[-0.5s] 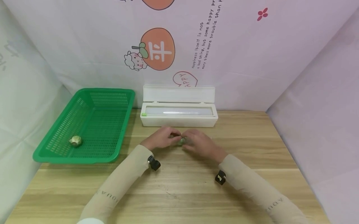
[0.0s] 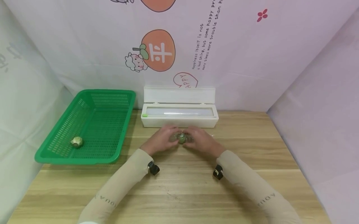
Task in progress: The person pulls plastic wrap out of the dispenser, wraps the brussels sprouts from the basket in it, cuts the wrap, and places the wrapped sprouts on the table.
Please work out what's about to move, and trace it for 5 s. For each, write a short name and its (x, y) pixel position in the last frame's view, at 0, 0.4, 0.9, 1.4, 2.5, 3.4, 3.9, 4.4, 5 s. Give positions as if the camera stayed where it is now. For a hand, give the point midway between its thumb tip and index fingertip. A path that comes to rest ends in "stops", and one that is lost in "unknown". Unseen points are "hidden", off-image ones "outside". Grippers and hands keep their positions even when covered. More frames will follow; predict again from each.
plastic-wrapped brussels sprout: (182, 138) (181, 141) (179, 148) (175, 146) (178, 153) (182, 151) (179, 142) (181, 145) (181, 145)
left hand: (185, 138) (184, 142) (184, 149) (179, 148) (183, 154) (185, 151) (184, 143) (184, 144) (185, 149)
right hand: (186, 140) (185, 145) (185, 148) (195, 140) (193, 138) (184, 135) (184, 142) (184, 146) (185, 147)

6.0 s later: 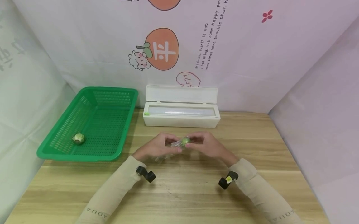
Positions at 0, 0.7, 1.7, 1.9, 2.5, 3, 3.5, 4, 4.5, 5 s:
plastic-wrapped brussels sprout: (185, 142) (187, 145) (188, 143) (189, 138) (187, 138) (183, 139) (184, 141) (179, 141) (178, 137) (180, 136)
left hand: (186, 146) (184, 150) (186, 140) (184, 139) (186, 139) (187, 142) (185, 143) (179, 141) (180, 139) (182, 139)
right hand: (188, 143) (192, 144) (193, 141) (194, 138) (191, 138) (188, 140) (192, 136) (192, 142) (191, 140) (189, 138)

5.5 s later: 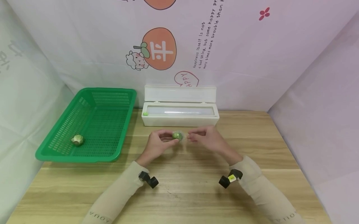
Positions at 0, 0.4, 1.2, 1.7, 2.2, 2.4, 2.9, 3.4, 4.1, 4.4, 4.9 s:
plastic-wrapped brussels sprout: (178, 136) (179, 138) (179, 136) (180, 137) (180, 141) (180, 142) (185, 138) (195, 138) (218, 137) (221, 137) (222, 138)
left hand: (180, 138) (181, 140) (183, 139) (186, 141) (185, 143) (186, 144) (188, 140) (196, 138) (219, 136) (222, 136) (222, 138)
right hand: (191, 135) (188, 137) (187, 136) (185, 140) (187, 140) (187, 141) (191, 137) (201, 136) (226, 135) stops

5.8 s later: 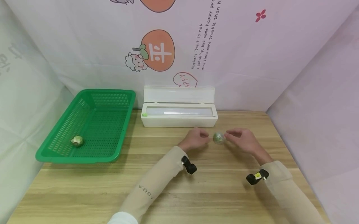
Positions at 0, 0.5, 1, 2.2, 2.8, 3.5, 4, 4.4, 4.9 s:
left hand: (213, 137) (200, 136) (180, 125) (156, 115) (156, 117) (156, 116) (156, 115) (155, 112) (153, 107)
right hand: (230, 133) (227, 128) (223, 123) (211, 112) (209, 114) (212, 113) (213, 109) stops

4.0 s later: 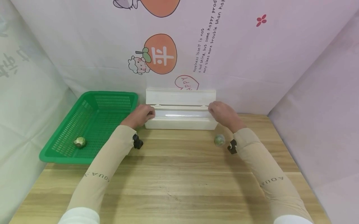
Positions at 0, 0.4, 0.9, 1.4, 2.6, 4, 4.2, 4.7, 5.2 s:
left hand: (158, 117) (157, 114) (155, 109) (153, 110) (156, 111) (154, 109) (153, 110) (150, 110) (148, 109)
right hand: (214, 111) (215, 110) (216, 110) (218, 107) (220, 107) (224, 111) (226, 110) (231, 107) (238, 103)

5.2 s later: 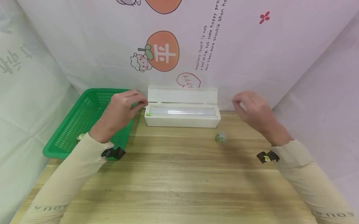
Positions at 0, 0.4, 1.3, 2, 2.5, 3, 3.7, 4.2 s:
clear plastic wrap sheet: (187, 109) (187, 109) (188, 129) (186, 142) (184, 148) stops
left hand: (150, 105) (148, 105) (156, 151) (152, 174) (147, 178) (149, 178) stops
right hand: (240, 101) (245, 97) (251, 130) (243, 161) (231, 177) (226, 179) (223, 180) (223, 183)

